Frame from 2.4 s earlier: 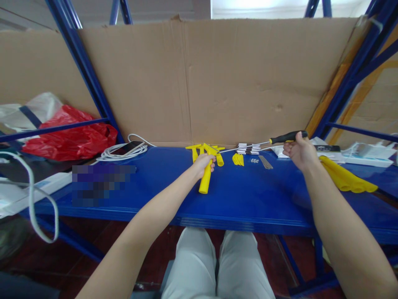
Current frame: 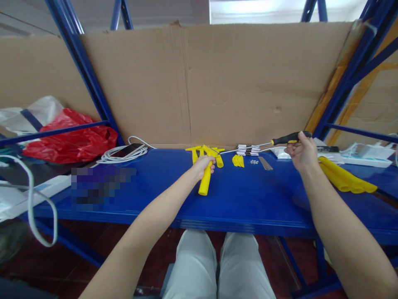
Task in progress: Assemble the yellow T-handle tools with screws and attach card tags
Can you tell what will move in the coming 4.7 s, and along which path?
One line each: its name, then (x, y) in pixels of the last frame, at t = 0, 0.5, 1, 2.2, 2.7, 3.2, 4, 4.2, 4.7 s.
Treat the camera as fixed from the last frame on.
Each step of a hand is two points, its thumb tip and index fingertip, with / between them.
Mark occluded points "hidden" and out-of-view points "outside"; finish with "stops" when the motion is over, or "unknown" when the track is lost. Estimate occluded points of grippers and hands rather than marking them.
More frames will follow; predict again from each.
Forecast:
black and yellow screwdriver: (275, 142) (276, 141) (276, 142) (275, 142) (272, 142) (269, 143) (265, 144) stops
right hand: (296, 129)/(299, 136) (296, 129)/(299, 136) (296, 130)/(300, 136) (295, 131)/(300, 136) (304, 134)/(296, 136) (298, 132)/(296, 136) (289, 135)/(290, 135) (287, 138)/(287, 135) (285, 134)/(286, 135)

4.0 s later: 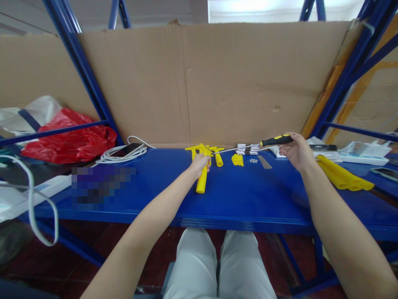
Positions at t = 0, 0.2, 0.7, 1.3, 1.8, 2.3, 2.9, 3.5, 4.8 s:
right hand: (288, 134)/(288, 134) (286, 136)/(286, 134) (284, 133)/(285, 134) (281, 137)/(282, 145) (289, 130)/(282, 136) (287, 131)/(286, 139) (286, 132)/(285, 140) (287, 132)/(284, 139) (286, 131)/(287, 140)

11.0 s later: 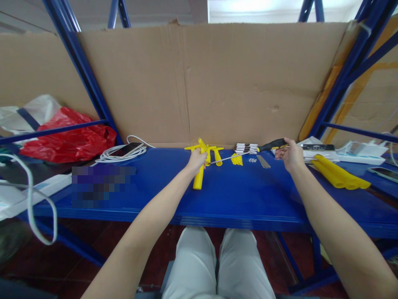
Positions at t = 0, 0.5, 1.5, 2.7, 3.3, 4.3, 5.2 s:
yellow T-handle tool: (200, 167) (201, 166) (208, 169) stops
black and yellow screwdriver: (261, 149) (246, 160) (242, 169) stops
left hand: (206, 156)/(207, 154) (208, 156)/(208, 154) (215, 166)/(217, 152) (216, 165)/(222, 159) (216, 165)/(222, 159) (218, 164)/(223, 156) (217, 163)/(222, 155)
right hand: (282, 136)/(281, 143) (260, 151)/(262, 154) (256, 173)/(258, 168) (253, 160)/(250, 162) (249, 163)/(248, 164) (226, 158)/(225, 160) (224, 157)/(225, 156)

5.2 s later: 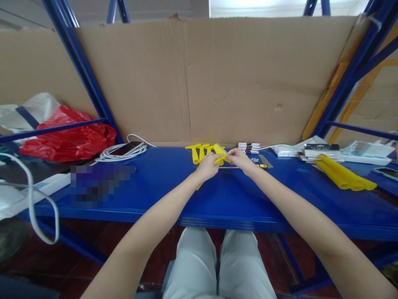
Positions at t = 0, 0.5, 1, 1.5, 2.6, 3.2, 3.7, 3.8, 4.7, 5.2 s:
left hand: (218, 163)/(223, 155) (216, 164)/(223, 153) (212, 166)/(226, 154) (218, 165)/(221, 144) (220, 164)/(216, 145) (222, 164)/(219, 146) (223, 165)/(222, 148) (225, 166)/(225, 149) stops
right hand: (225, 157)/(227, 155) (224, 155)/(225, 152) (228, 155)/(226, 151) (259, 150)/(256, 149) (257, 161)/(257, 162) (259, 161)/(260, 163) (241, 147)/(240, 149) (231, 148)/(232, 149) (226, 150)/(230, 152) (227, 149)/(230, 145)

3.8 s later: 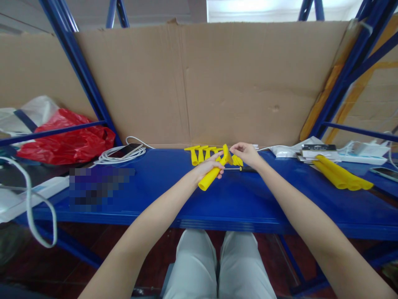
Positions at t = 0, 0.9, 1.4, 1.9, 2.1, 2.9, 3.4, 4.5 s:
black and yellow screwdriver: (241, 169) (241, 169) (241, 169) (241, 169) (241, 169) (242, 168) (242, 167) (263, 156)
right hand: (230, 149)/(230, 151) (225, 152)/(229, 153) (226, 151)/(228, 146) (225, 153)/(225, 148) (234, 160)/(231, 152) (259, 172)/(250, 166) (255, 170)/(248, 162) (275, 144)/(280, 150)

